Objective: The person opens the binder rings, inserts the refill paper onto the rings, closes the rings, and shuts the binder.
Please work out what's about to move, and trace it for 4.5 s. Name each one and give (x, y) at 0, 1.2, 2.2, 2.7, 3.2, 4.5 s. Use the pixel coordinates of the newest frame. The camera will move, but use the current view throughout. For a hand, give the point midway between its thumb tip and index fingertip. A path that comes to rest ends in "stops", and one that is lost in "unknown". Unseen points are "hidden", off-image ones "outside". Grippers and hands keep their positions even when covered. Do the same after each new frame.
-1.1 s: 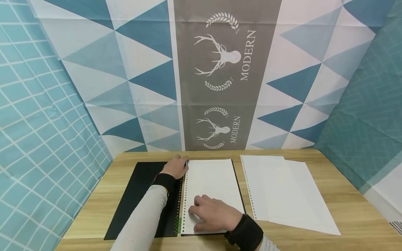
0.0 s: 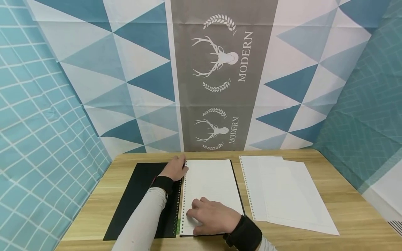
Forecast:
left hand: (182, 166) (189, 171) (190, 174) (189, 176) (189, 179) (189, 182)
right hand: (187, 230) (190, 226) (191, 225) (192, 226) (210, 200) (314, 198)

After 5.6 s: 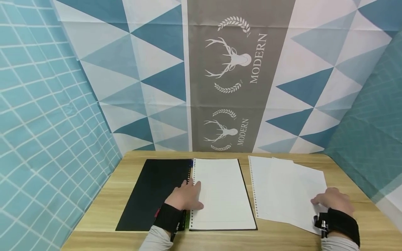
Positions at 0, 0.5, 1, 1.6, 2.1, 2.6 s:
left hand: (198, 196) (198, 197) (198, 197) (198, 197) (201, 197) (266, 229)

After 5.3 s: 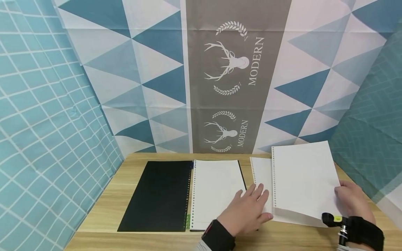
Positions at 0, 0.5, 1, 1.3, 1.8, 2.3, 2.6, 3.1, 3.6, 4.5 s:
white punched refill sheet: hidden hidden hidden (287, 171) (279, 168) (269, 166) (267, 166) (260, 166) (253, 165) (250, 166)
left hand: (270, 205) (259, 195) (249, 190) (239, 184) (228, 177) (216, 172) (208, 171) (196, 170) (186, 180) (195, 186)

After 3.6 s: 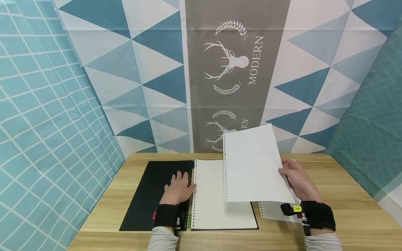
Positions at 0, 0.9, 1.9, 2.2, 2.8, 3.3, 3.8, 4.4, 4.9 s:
black ring binder with white pages: (191, 193) (195, 194) (204, 193) stops
white punched refill sheet: (254, 165) (251, 165) (249, 165) (247, 166) (242, 170) (240, 171) (237, 174) (234, 175) (233, 177)
left hand: (187, 179) (196, 185) (205, 183) (204, 175) (201, 168) unknown
right hand: (277, 165) (274, 164) (273, 163) (271, 162) (264, 161) (259, 165) (255, 167) (252, 168) (250, 169)

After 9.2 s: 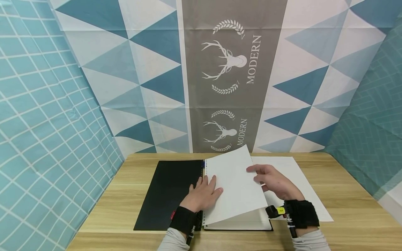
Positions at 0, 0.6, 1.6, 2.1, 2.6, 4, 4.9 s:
right hand: (248, 176) (249, 177) (247, 177) (248, 176) (247, 177) (250, 179) (253, 183)

